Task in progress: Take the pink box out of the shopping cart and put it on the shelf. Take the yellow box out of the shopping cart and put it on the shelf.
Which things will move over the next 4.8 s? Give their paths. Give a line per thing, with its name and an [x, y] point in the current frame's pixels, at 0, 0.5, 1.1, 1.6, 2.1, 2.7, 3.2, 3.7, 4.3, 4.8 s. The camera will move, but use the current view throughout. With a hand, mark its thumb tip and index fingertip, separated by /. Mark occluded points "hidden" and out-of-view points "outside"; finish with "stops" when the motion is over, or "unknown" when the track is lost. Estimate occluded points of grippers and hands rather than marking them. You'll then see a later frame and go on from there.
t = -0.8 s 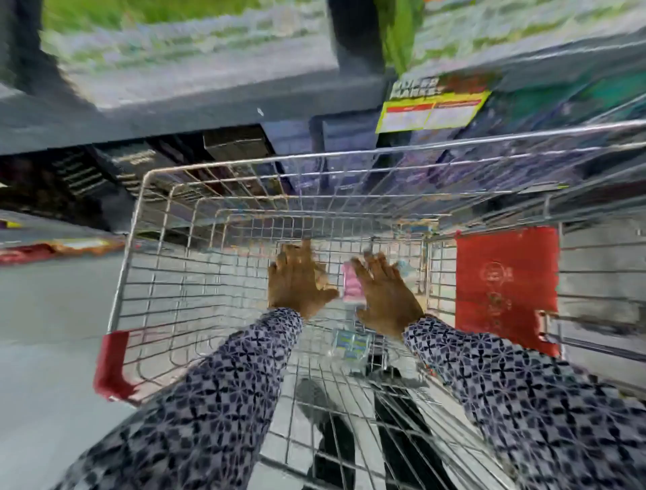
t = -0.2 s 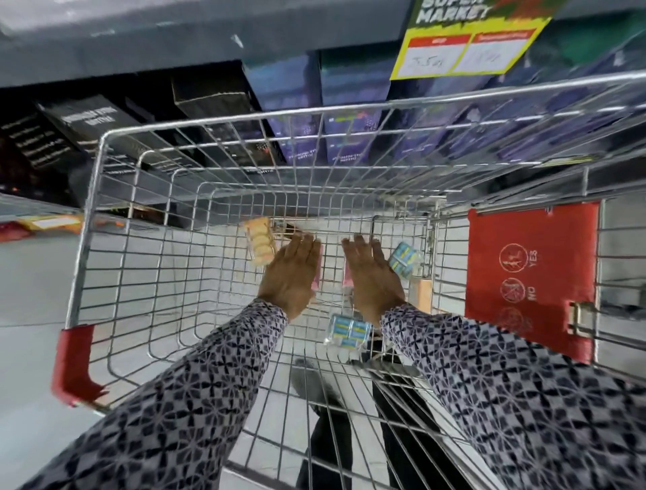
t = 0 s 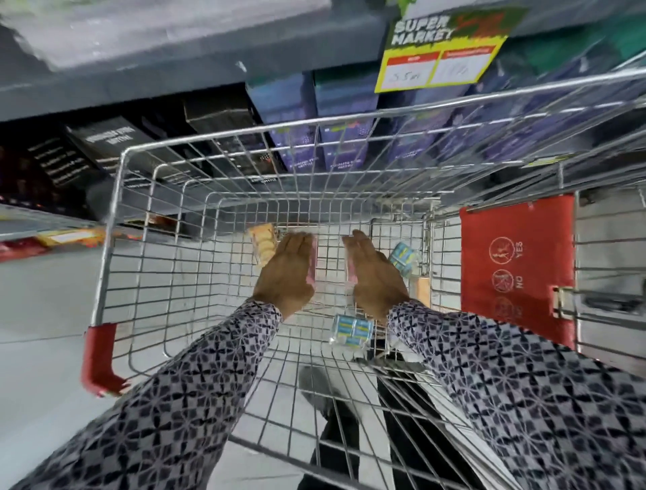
small yellow box: [263, 243] [263, 243] [263, 243] [263, 243] [263, 243] [263, 243] [303, 256] [322, 272] hidden hidden
small yellow box: [421, 291] [421, 291] [421, 291] [421, 291] [421, 291] [421, 291] [411, 297] [400, 303] hidden hidden

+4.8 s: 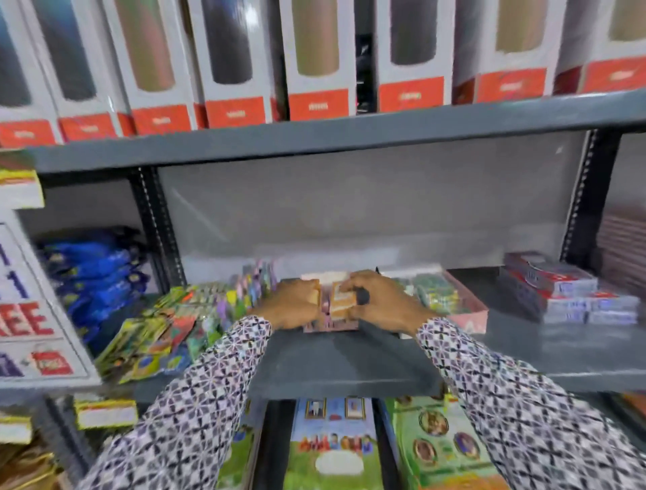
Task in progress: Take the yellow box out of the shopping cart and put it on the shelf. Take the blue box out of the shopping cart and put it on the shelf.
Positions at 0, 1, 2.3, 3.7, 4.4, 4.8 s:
small blue-green striped box: hidden hidden hidden outside outside [415, 301]
small blue-green striped box: outside outside outside outside outside [489, 299]
left hand: [322, 323]/[316, 297] [317, 311]/[315, 281] [325, 449]/[322, 407] outside outside [421, 305]/[412, 297]
right hand: [352, 317]/[345, 294] [346, 280]/[345, 285] [374, 469]/[369, 418] outside outside [478, 304]/[500, 296]

